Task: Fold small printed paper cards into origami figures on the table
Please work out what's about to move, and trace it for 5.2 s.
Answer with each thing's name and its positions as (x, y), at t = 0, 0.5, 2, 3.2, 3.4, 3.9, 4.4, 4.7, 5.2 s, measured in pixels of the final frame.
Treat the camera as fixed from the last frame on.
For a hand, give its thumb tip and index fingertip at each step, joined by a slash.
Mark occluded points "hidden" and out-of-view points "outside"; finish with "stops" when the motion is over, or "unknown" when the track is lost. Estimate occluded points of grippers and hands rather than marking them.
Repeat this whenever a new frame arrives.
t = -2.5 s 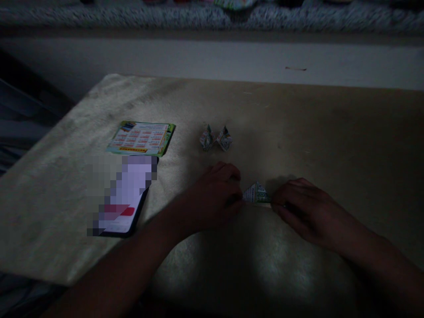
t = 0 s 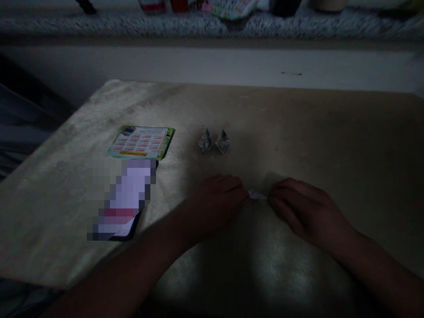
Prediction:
folded printed paper card: (258, 194) (266, 212) (264, 214) (268, 217) (273, 226) (280, 226) (279, 222) (275, 222) (273, 215)
left hand: (247, 201)/(245, 202) (256, 216)/(258, 215) (250, 208)/(237, 217) (247, 205)/(239, 217) (252, 213)/(244, 222) (260, 218)/(260, 218) (261, 213)/(259, 215) (255, 210)/(251, 215) (256, 222)/(244, 228)
right hand: (274, 202)/(268, 201) (270, 215)/(266, 218) (277, 210)/(276, 218) (282, 212)/(283, 221) (271, 217)/(270, 227) (273, 211)/(273, 223) (272, 211)/(273, 221) (269, 214)/(267, 222) (268, 222)/(265, 218)

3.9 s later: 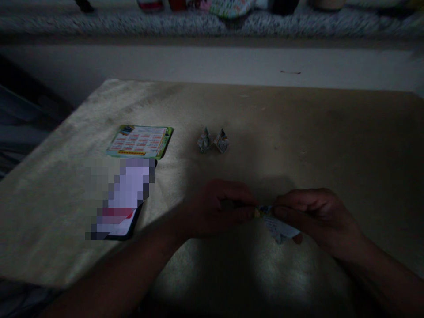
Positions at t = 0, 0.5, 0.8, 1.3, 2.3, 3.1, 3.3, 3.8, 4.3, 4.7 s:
folded printed paper card: (278, 224) (277, 221) (274, 221) (271, 214) (273, 232) (270, 207) (263, 213) (254, 221) (251, 233) (257, 224)
left hand: (258, 217)/(259, 217) (259, 212)/(258, 214) (254, 209)/(249, 214) (254, 221)/(243, 227) (268, 234)/(255, 238) (252, 206)/(237, 217) (253, 221)/(252, 216) (262, 221)/(258, 226) (268, 224)/(268, 234) (267, 220)/(262, 230)
right hand: (271, 210)/(272, 222) (270, 210)/(271, 220) (268, 213)/(266, 221) (267, 221)/(263, 217) (262, 230)/(273, 241) (278, 204)/(275, 193) (266, 213)/(263, 198) (265, 217)/(271, 227) (268, 225)/(269, 235) (269, 215)/(273, 226)

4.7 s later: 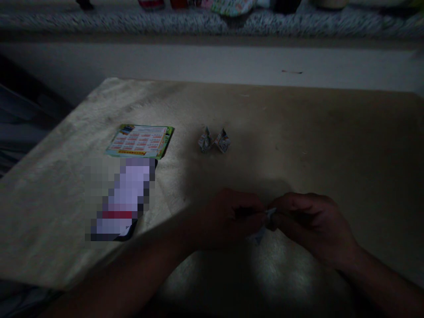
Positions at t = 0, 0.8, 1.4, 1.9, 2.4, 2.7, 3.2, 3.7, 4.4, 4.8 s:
folded printed paper card: (258, 225) (263, 242) (266, 219) (270, 192) (265, 194) (260, 193) (254, 204) (268, 205) (264, 211) (264, 211)
left hand: (269, 221)/(264, 231) (276, 230)/(255, 241) (271, 214)/(258, 226) (253, 191)/(254, 193) (252, 196)/(255, 191) (250, 200)/(256, 186) (255, 217)/(263, 172) (261, 223)/(269, 185) (266, 207)/(265, 210) (270, 205)/(267, 210)
right hand: (271, 216)/(275, 227) (279, 219)/(288, 236) (273, 214)/(279, 218) (283, 195)/(284, 199) (279, 198)/(277, 198) (276, 201)/(269, 196) (267, 216)/(259, 212) (266, 213)/(277, 207) (270, 210)/(275, 208) (270, 207)/(273, 203)

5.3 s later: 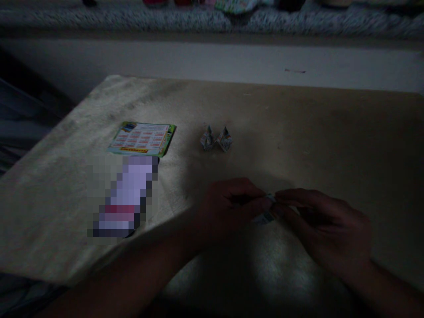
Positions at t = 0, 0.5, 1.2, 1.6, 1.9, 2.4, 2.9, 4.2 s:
folded printed paper card: (266, 209) (267, 209) (263, 225) (259, 217) (264, 209) (267, 224) (278, 211) (267, 190)
left hand: (273, 205)/(270, 208) (274, 208)/(269, 209) (264, 219)/(252, 220) (259, 208)/(246, 219) (260, 205)/(244, 215) (268, 214)/(245, 224) (281, 196)/(258, 212) (263, 185)/(261, 202)
right hand: (274, 207)/(274, 200) (275, 206)/(277, 193) (268, 221)/(275, 236) (270, 216)/(267, 220) (269, 203)/(273, 207) (273, 212)/(274, 222) (279, 196)/(275, 200) (270, 186)/(268, 188)

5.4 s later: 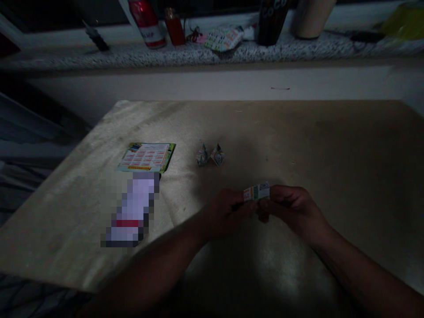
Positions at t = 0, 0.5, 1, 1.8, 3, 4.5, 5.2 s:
folded printed paper card: (257, 195) (258, 197) (261, 205) (261, 205) (262, 212) (258, 200) (262, 206)
left hand: (258, 205)/(264, 219) (259, 207)/(266, 224) (260, 215)/(266, 228) (263, 217)/(265, 228) (264, 232)/(253, 239) (258, 216)/(252, 228) (261, 222)/(247, 234)
right hand: (259, 206)/(259, 208) (266, 203)/(259, 197) (263, 209)/(257, 205) (265, 202)/(261, 200) (267, 205)/(262, 204) (265, 205)/(268, 208) (268, 204)/(269, 205)

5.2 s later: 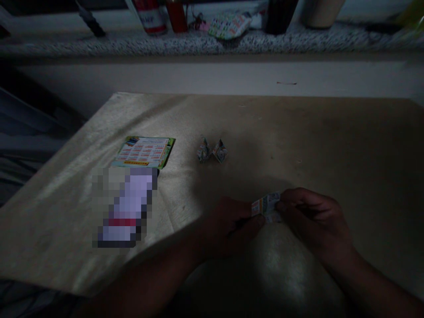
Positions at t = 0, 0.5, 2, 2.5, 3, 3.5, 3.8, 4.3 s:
folded printed paper card: (267, 208) (271, 212) (265, 198) (265, 197) (263, 198) (275, 238) (273, 250) (268, 245)
left hand: (266, 225)/(251, 237) (268, 228)/(254, 240) (264, 210)/(263, 225) (265, 210)/(262, 225) (264, 208)/(258, 226) (275, 240)/(248, 246) (273, 255)/(243, 253) (268, 223)/(245, 236)
right hand: (273, 206)/(276, 207) (278, 203)/(280, 206) (260, 213)/(264, 204) (259, 211)/(263, 204) (265, 211)/(258, 200) (262, 225)/(273, 227) (263, 240)/(281, 245) (267, 241)/(286, 251)

